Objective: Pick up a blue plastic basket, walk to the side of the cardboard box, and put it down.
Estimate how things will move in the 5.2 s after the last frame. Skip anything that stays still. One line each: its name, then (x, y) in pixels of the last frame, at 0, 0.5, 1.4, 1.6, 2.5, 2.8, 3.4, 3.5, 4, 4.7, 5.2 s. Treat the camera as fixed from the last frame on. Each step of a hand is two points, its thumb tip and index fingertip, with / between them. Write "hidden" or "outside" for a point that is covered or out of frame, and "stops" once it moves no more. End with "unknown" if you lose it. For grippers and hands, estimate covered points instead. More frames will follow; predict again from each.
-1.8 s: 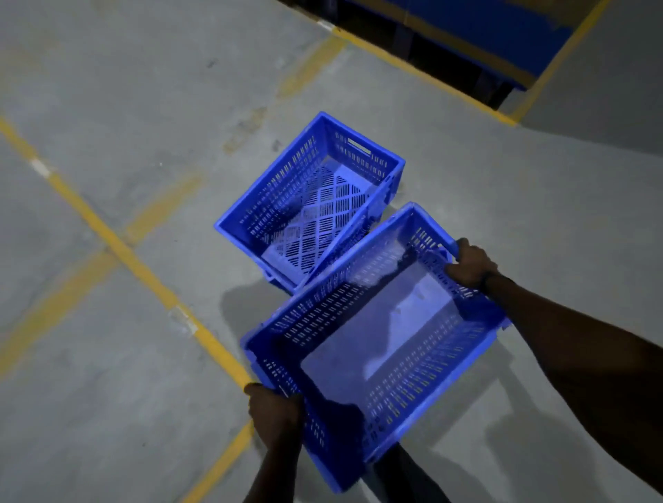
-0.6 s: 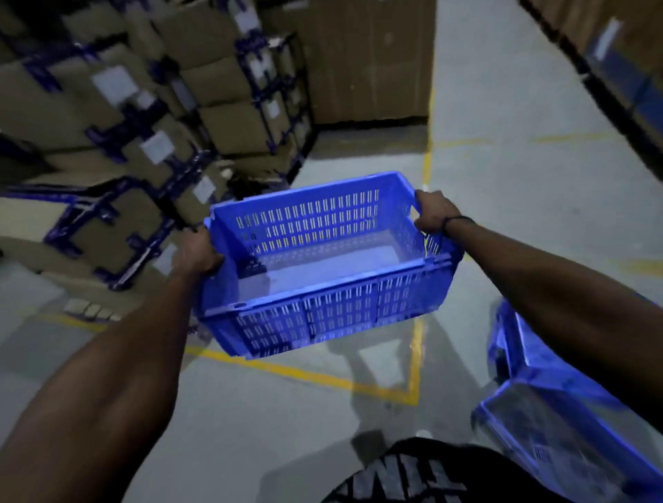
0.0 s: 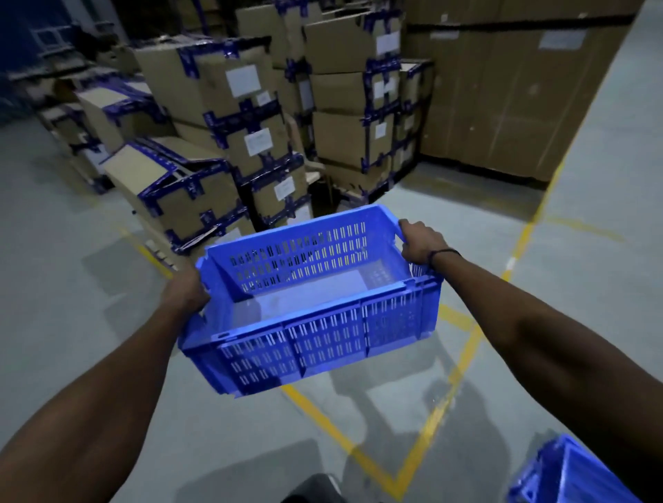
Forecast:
blue basket with solid bottom: (309, 301) (309, 264) (331, 208) (334, 212) (323, 283) (321, 287) (320, 287) (320, 287) (320, 286) (321, 281) (331, 242)
left hand: (201, 294)/(193, 285) (226, 276)/(216, 267) (287, 241)/(271, 231) (299, 246)/(282, 236) (300, 308)/(288, 303) (299, 312)/(287, 307) (298, 311)/(286, 306) (297, 312)/(285, 306) (297, 313)/(286, 306) (316, 310)/(303, 315) (317, 253)/(308, 258)
right hand: (405, 247)/(405, 230) (369, 221)/(365, 207) (362, 190)/(352, 178) (363, 195)/(351, 184) (344, 267)/(336, 256) (340, 271)/(334, 261) (339, 273)/(333, 260) (339, 273)/(333, 260) (341, 273)/(333, 261) (351, 273)/(348, 266) (345, 233)/(344, 231)

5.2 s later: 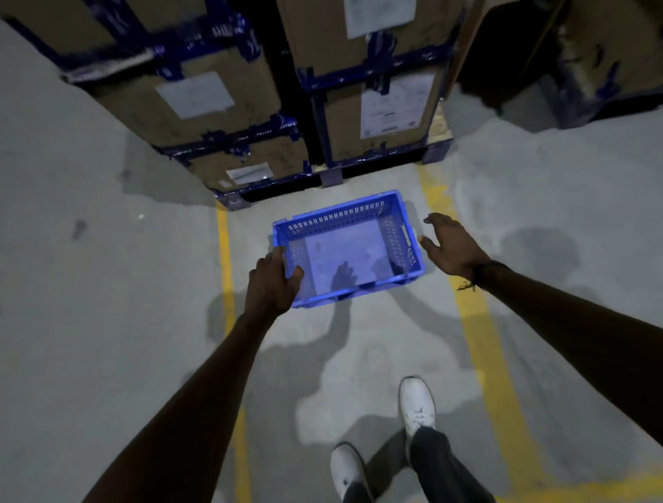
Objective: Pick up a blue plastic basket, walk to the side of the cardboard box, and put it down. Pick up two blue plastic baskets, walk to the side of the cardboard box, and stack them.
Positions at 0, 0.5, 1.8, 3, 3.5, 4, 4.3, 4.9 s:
left hand: (299, 267)/(286, 254) (297, 257)/(288, 223) outside outside outside outside outside outside
right hand: (421, 238)/(429, 222) (533, 256)/(534, 238) outside unknown

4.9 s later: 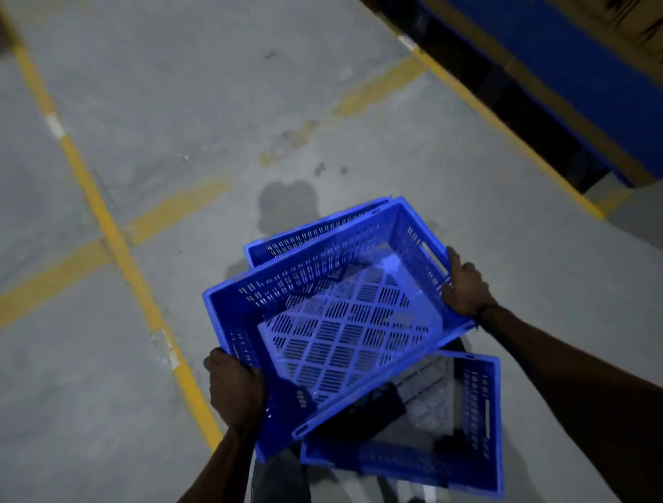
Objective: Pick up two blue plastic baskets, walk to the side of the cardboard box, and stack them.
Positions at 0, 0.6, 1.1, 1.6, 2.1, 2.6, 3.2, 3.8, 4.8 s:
blue basket with lattice bottom: (340, 322) (226, 390) outside outside outside outside outside outside outside
left hand: (252, 367)/(233, 362) outside unknown
right hand: (444, 288)/(453, 248) (458, 290)/(406, 144) unknown

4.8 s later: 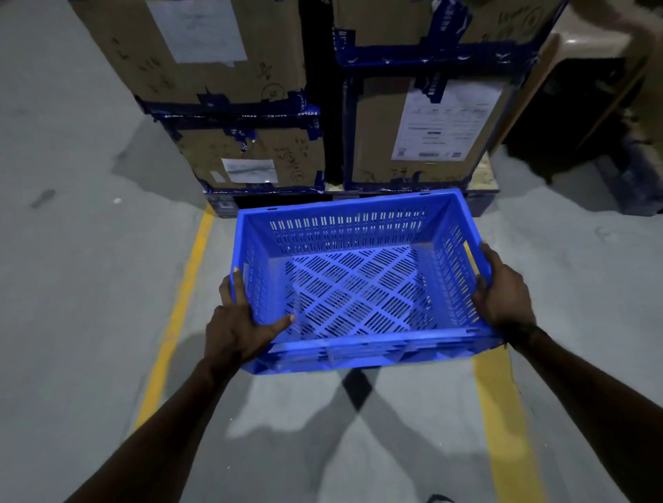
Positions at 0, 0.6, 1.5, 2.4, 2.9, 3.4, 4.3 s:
blue basket with lattice bottom: (357, 282) (353, 270) (347, 267) (345, 273) stops
left hand: (294, 319)/(238, 269) (282, 295)/(239, 247) (270, 282)/(241, 249) (256, 287)/(225, 255) stops
right hand: (479, 277)/(486, 244) (470, 268)/(478, 233) (457, 267)/(464, 246) (447, 273)/(464, 246) (446, 275)/(461, 244) (446, 278)/(459, 245) (424, 274)/(465, 243)

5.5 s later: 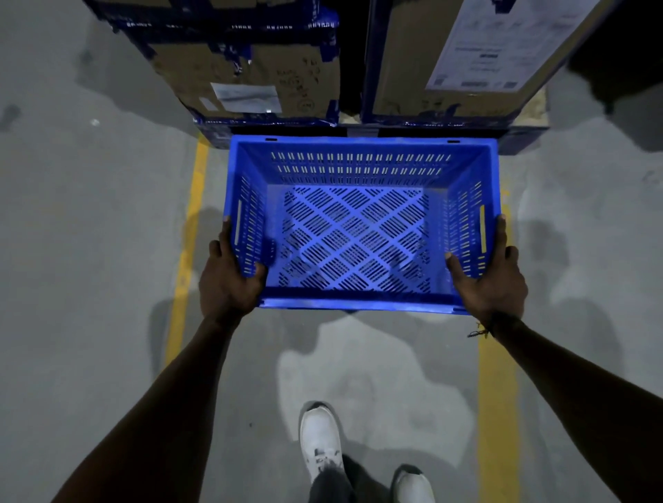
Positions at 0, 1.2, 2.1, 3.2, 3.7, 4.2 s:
blue basket with lattice bottom: (360, 226) (361, 235) (403, 227) stops
left hand: (267, 262)/(228, 221) (264, 266)/(228, 223) (266, 312)/(227, 287) unknown
right hand: (450, 257)/(509, 219) (451, 257)/(509, 220) (500, 291)/(524, 277) unknown

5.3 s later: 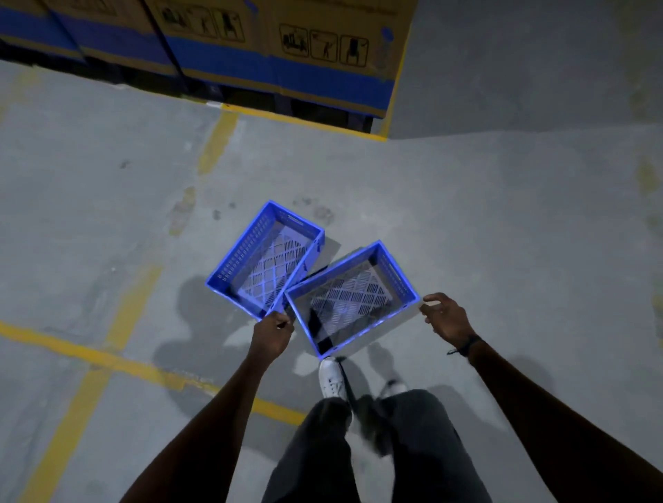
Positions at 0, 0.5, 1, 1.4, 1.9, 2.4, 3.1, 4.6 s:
blue basket with dusty lattice bottom: (352, 298) (350, 298) (352, 301) (357, 299) (342, 285) (289, 311) (147, 451) outside
left hand: (290, 331)/(292, 333) (315, 321)/(308, 321) (315, 319)/(294, 314) (310, 313)/(293, 302) (296, 288)/(262, 258) (202, 412)/(136, 394) outside outside
right hand: (420, 310)/(424, 307) (397, 288)/(402, 280) (388, 284)/(398, 263) (392, 276)/(402, 255) (410, 268)/(412, 240) (360, 224)/(336, 195) (125, 340)/(81, 320) outside

